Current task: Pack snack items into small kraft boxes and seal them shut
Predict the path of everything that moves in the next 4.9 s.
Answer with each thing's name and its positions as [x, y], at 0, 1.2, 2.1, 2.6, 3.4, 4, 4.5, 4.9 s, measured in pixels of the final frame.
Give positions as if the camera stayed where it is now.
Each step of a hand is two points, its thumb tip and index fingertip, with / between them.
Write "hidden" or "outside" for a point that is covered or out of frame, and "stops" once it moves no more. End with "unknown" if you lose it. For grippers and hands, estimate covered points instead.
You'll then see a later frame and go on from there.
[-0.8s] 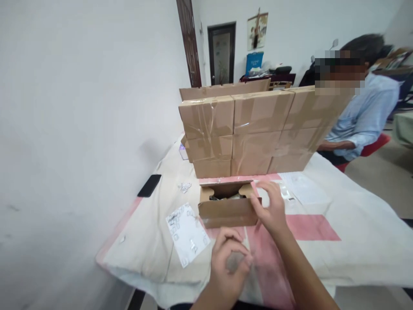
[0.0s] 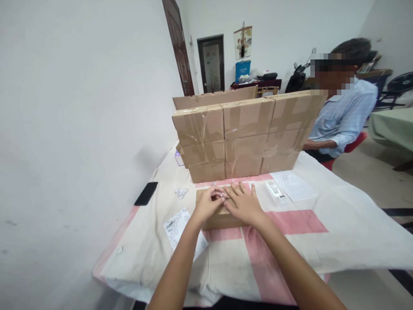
white sticker sheet, mostly used: [181, 231] [181, 231] [181, 231] [181, 231] [181, 231] [179, 218] [170, 216] [171, 220]
left hand: [224, 200]/[224, 195] [220, 199]/[219, 193] [222, 200]/[223, 185] [217, 190]/[222, 180] [179, 245]/[178, 233] [180, 240]/[178, 231] [178, 241]/[178, 244] [174, 242]/[175, 246]
right hand: [224, 202]/[224, 188] [224, 205]/[225, 190] [224, 207]/[225, 189] [225, 207]/[227, 183] [256, 201]/[249, 198] [251, 209]/[250, 199] [191, 250]/[182, 241] [191, 251]/[185, 236]

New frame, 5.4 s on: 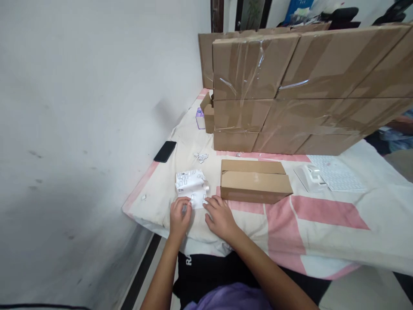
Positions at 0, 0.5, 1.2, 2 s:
small kraft box: [254, 181] [254, 181] [265, 175] [275, 174]
white sticker sheet, mostly used: [192, 188] [199, 188] [220, 181] [220, 181]
left hand: [188, 203]/[190, 206] [202, 216]/[207, 213] [239, 153]/[239, 158] [238, 153]/[243, 159]
right hand: [207, 215]/[201, 206] [216, 214]/[214, 217] [290, 192]/[293, 197] unknown

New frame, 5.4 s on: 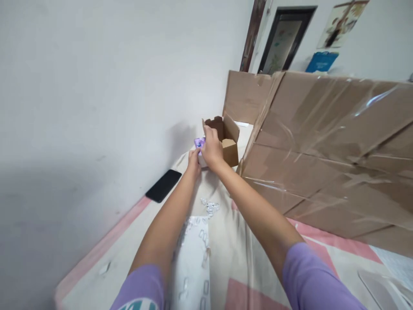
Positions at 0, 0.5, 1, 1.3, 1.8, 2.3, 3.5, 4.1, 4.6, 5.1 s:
small kraft box: [223, 142] hidden hidden hidden hidden hidden outside outside outside outside
purple packet: [200, 148] outside hidden outside outside outside [309, 296] stops
left hand: [195, 145]/[195, 147] outside unknown

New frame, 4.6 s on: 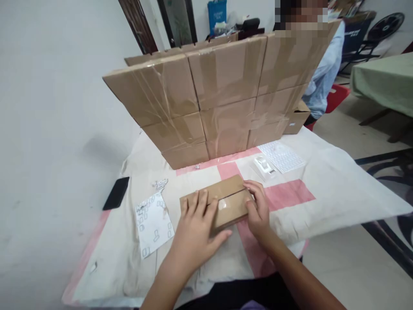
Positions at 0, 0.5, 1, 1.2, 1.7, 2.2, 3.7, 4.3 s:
small kraft box: [216, 208] [215, 187] [211, 192] stops
left hand: [222, 224]/[215, 198] [227, 200]/[227, 180] [265, 194]/[261, 175] [284, 186]/[281, 166] [274, 173]/[262, 154] [278, 175]/[257, 156] [271, 169]/[257, 156] [271, 172]/[257, 157]
right hand: [247, 197]/[242, 186] [280, 153]/[274, 161] [277, 155]/[272, 170] [276, 155]/[277, 169] [274, 158]/[271, 170] [275, 163]/[278, 169] [272, 177]/[285, 185] [272, 178]/[283, 185]

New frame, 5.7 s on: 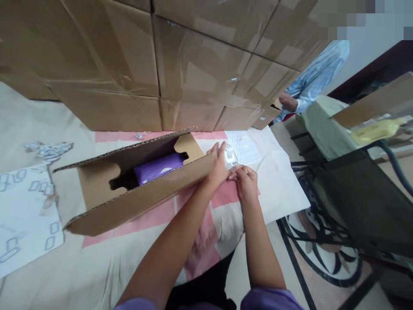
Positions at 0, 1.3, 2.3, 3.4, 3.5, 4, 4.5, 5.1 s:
small kraft box: [142, 183] [142, 183] [135, 155] stops
piece of clear tape: hidden hidden hidden [112, 134] [112, 135] [105, 118] [103, 134] [117, 141]
left hand: [232, 165]/[224, 143] [269, 169]/[266, 168] unknown
right hand: [235, 168]/[243, 179] [238, 173]/[242, 173] [116, 166]/[128, 132] [116, 167]/[126, 131] [115, 168]/[126, 131] [114, 169]/[126, 129] [115, 168]/[125, 133] [112, 168]/[126, 132]

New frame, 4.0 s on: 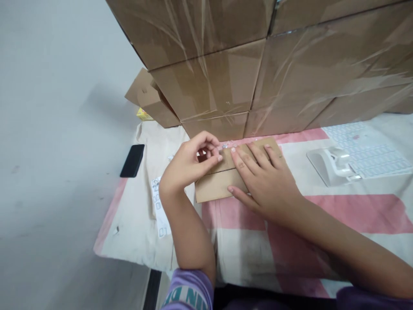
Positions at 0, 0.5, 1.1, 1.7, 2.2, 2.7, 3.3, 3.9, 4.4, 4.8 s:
white sticker sheet, mostly used: [160, 208] [160, 208] [160, 208] [160, 208] [160, 208] [160, 208] [160, 208] [170, 206] [172, 208] [173, 208]
piece of clear tape: [225, 148] [230, 165] [229, 164] [230, 169] [230, 169] [232, 173] hidden hidden hidden hidden
left hand: [223, 157]/[220, 149] [233, 174]/[231, 159] [232, 174]/[231, 160] [230, 168]/[225, 140] [221, 150]/[225, 141] [237, 179]/[235, 150] [202, 267]/[199, 246] [173, 224]/[175, 217] [154, 214]/[153, 200] [158, 212]/[161, 203]

